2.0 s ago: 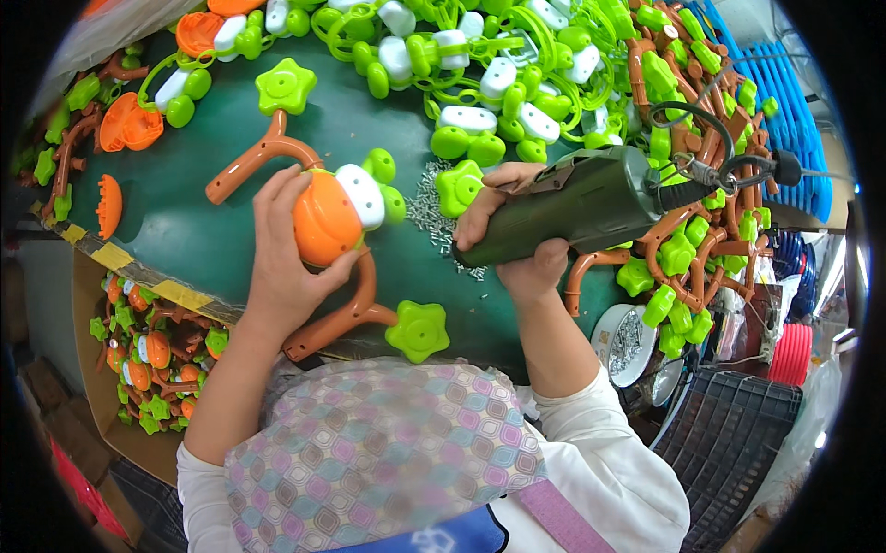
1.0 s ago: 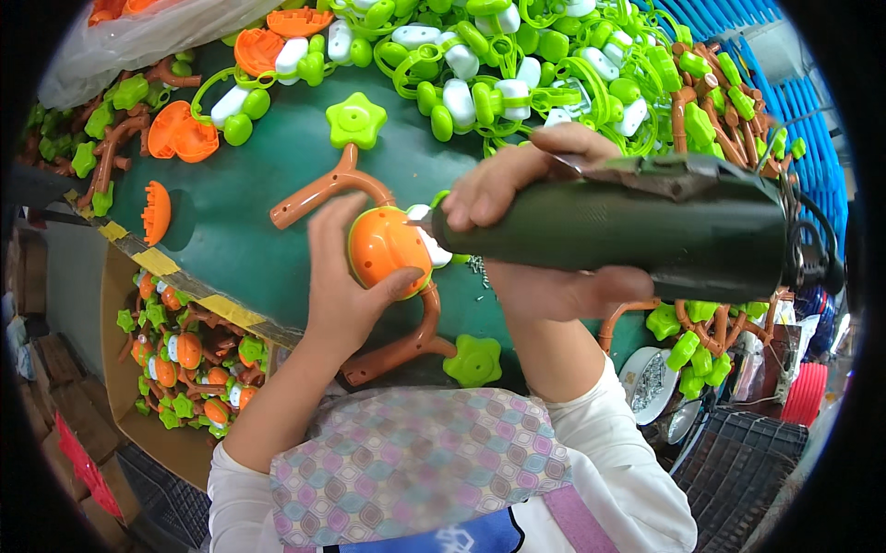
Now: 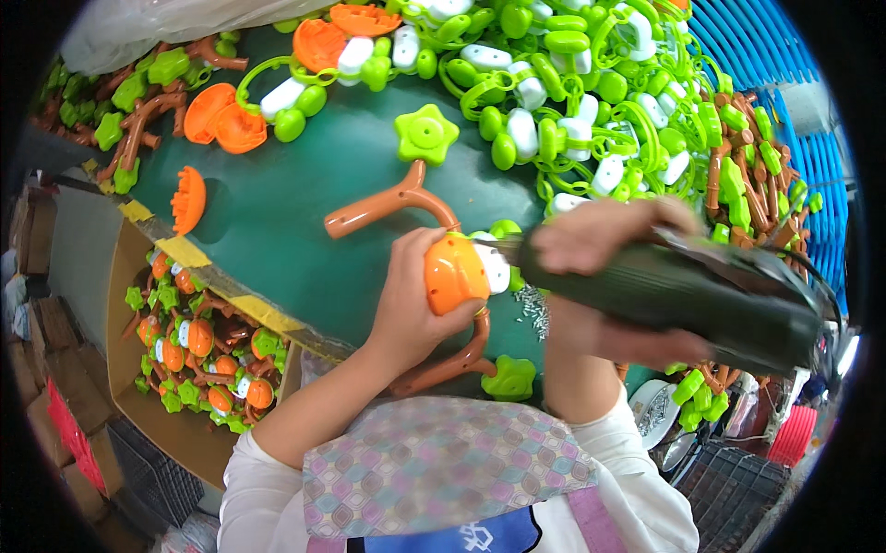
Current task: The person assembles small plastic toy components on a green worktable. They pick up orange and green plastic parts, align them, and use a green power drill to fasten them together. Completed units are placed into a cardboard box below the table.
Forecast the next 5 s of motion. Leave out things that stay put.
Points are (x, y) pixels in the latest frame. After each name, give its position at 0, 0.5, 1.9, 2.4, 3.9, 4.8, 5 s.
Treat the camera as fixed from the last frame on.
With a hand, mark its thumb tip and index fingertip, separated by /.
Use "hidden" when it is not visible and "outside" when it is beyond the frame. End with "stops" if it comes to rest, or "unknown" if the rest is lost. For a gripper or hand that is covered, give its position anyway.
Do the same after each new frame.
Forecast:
dark green power drill: (664, 293) (688, 321) stops
assembled orange toy with branches: (457, 272) (469, 244) (165, 293) hidden hidden hidden hidden
brown branch with green star: (155, 108) (155, 108) (155, 108) (149, 122) (293, 282) (318, 297) (313, 295)
green ring with white face: (277, 94) (277, 94) (277, 94) (277, 94) (457, 259) (429, 261) (424, 261)
left hand: (478, 304)/(440, 230) (493, 305)/(448, 208) (129, 271)/(116, 267) (145, 143)/(130, 141) (173, 134)/(150, 135) (367, 319)/(373, 289) (363, 324)/(367, 300)
right hand: (712, 384)/(648, 170) (695, 318)/(677, 297) (522, 242)/(524, 212) (409, 241)/(399, 216) (429, 337)/(427, 297) (432, 334)/(423, 318) (425, 333)/(422, 318)

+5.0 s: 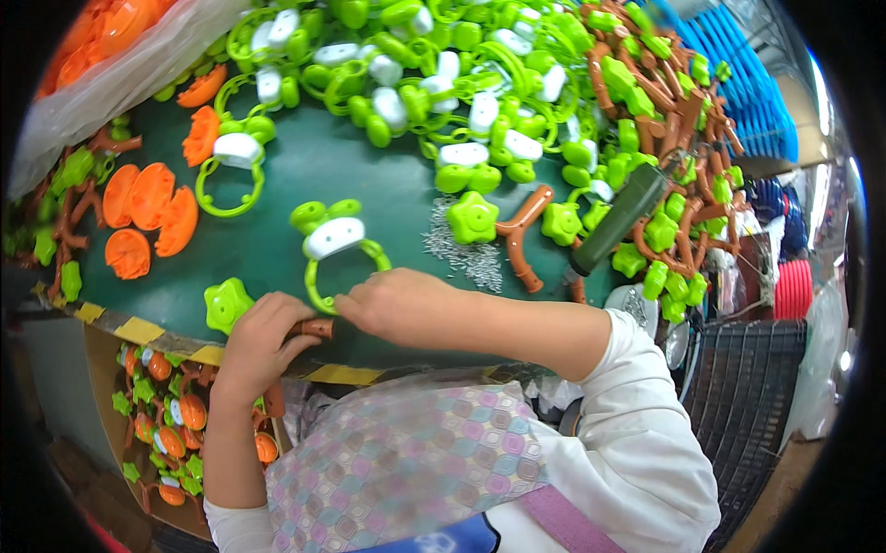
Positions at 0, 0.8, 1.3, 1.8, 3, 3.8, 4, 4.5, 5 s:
brown branch with green star: (263, 329) (262, 311) (258, 310) (246, 315) (233, 317) stops
green ring with white face: (342, 257) (348, 272) (334, 271) (328, 265) (319, 259) (299, 260) stops
brown branch with green star: (514, 231) (518, 229) (478, 241) (427, 313) (428, 244) (381, 233) stops
notched orange half shell: (127, 254) (127, 254) (127, 254) (127, 254) (127, 254) (127, 254) (127, 254) (77, 217) (135, 216)
left hand: (311, 336)/(304, 312) (351, 329)/(351, 316) (347, 333)/(343, 319) (365, 332)/(349, 290) (340, 314)/(334, 300) (288, 276)/(278, 264) (199, 233)/(169, 214) (92, 211)/(87, 210) (108, 185)/(110, 177)
right hand: (369, 323)/(360, 310) (526, 255)/(512, 244) (459, 230)/(448, 199) (381, 331)/(372, 310) (397, 246)/(382, 227) (354, 229)/(344, 211) (328, 203)/(312, 185) (218, 152)/(203, 141) (223, 107)/(212, 105)

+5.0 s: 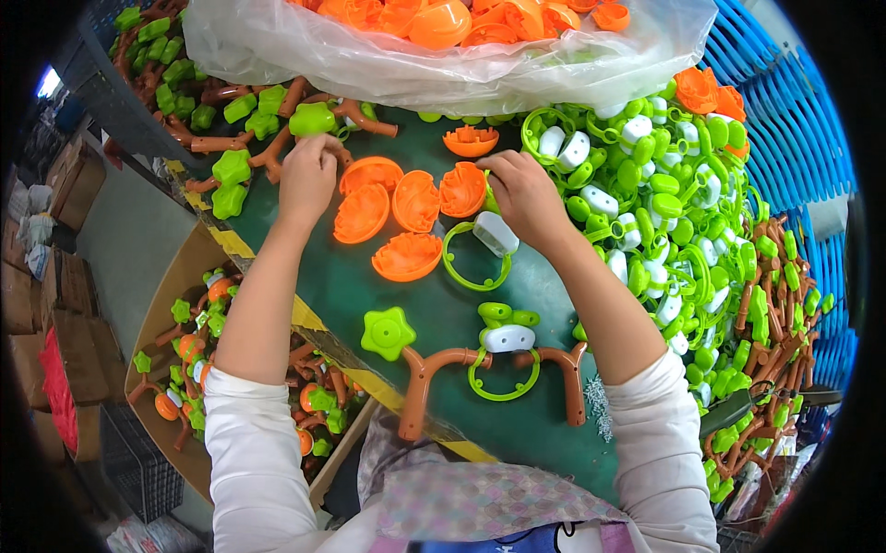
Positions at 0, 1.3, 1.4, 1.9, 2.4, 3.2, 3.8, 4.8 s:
brown branch with green star: (421, 369) (417, 364) (415, 361) (420, 378) (379, 347) (379, 365) (385, 357) (413, 380)
green ring with white face: (505, 357) (504, 353) (507, 349) (503, 359) (473, 342) (464, 354) (476, 345) (506, 374)
brown branch with green star: (569, 362) (569, 362) (569, 362) (569, 362) (545, 369) (530, 373) (541, 368) (546, 444)
notched orange half shell: (462, 189) (507, 436) (501, 422) (491, 381) (465, 360) (460, 373) (471, 367) hidden
orange domed shell: hidden hidden hidden hidden hidden hidden (495, 258) (489, 407)
left hand: (328, 152)/(333, 145) (471, 400)/(483, 386) (474, 395)/(476, 387) (482, 389)/(493, 364) (460, 378)/(450, 332) (448, 385)/(437, 349) (464, 387)/(455, 343) (477, 424)/(473, 369)
right hand: (492, 180)/(481, 168) (546, 448)/(543, 442) (533, 436)/(532, 428) (521, 422)/(513, 410) (528, 359)/(531, 337) (410, 110)/(404, 96) (527, 290)/(525, 192) (497, 442)/(508, 393)

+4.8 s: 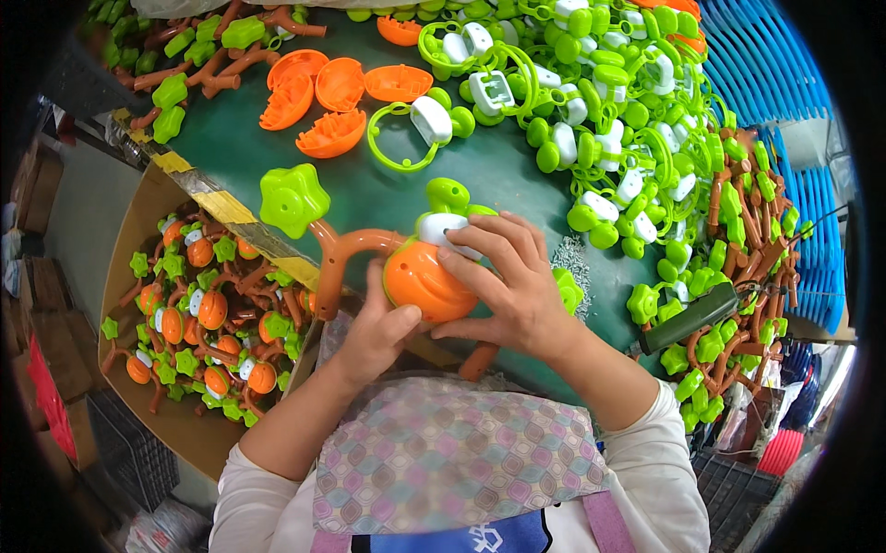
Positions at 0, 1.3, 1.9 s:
brown branch with green star: (335, 249) (460, 188) (471, 193)
green ring with white face: (440, 238) (502, 265) (512, 265)
brown branch with green star: (501, 329) (489, 352) (495, 355)
orange domed shell: (428, 282) (474, 274) (485, 272)
left hand: (416, 304)/(410, 247) (488, 260)/(470, 236) (500, 260)/(483, 239)
right hand: (442, 326)/(442, 255) (554, 300)/(555, 292) (516, 331)/(516, 314)

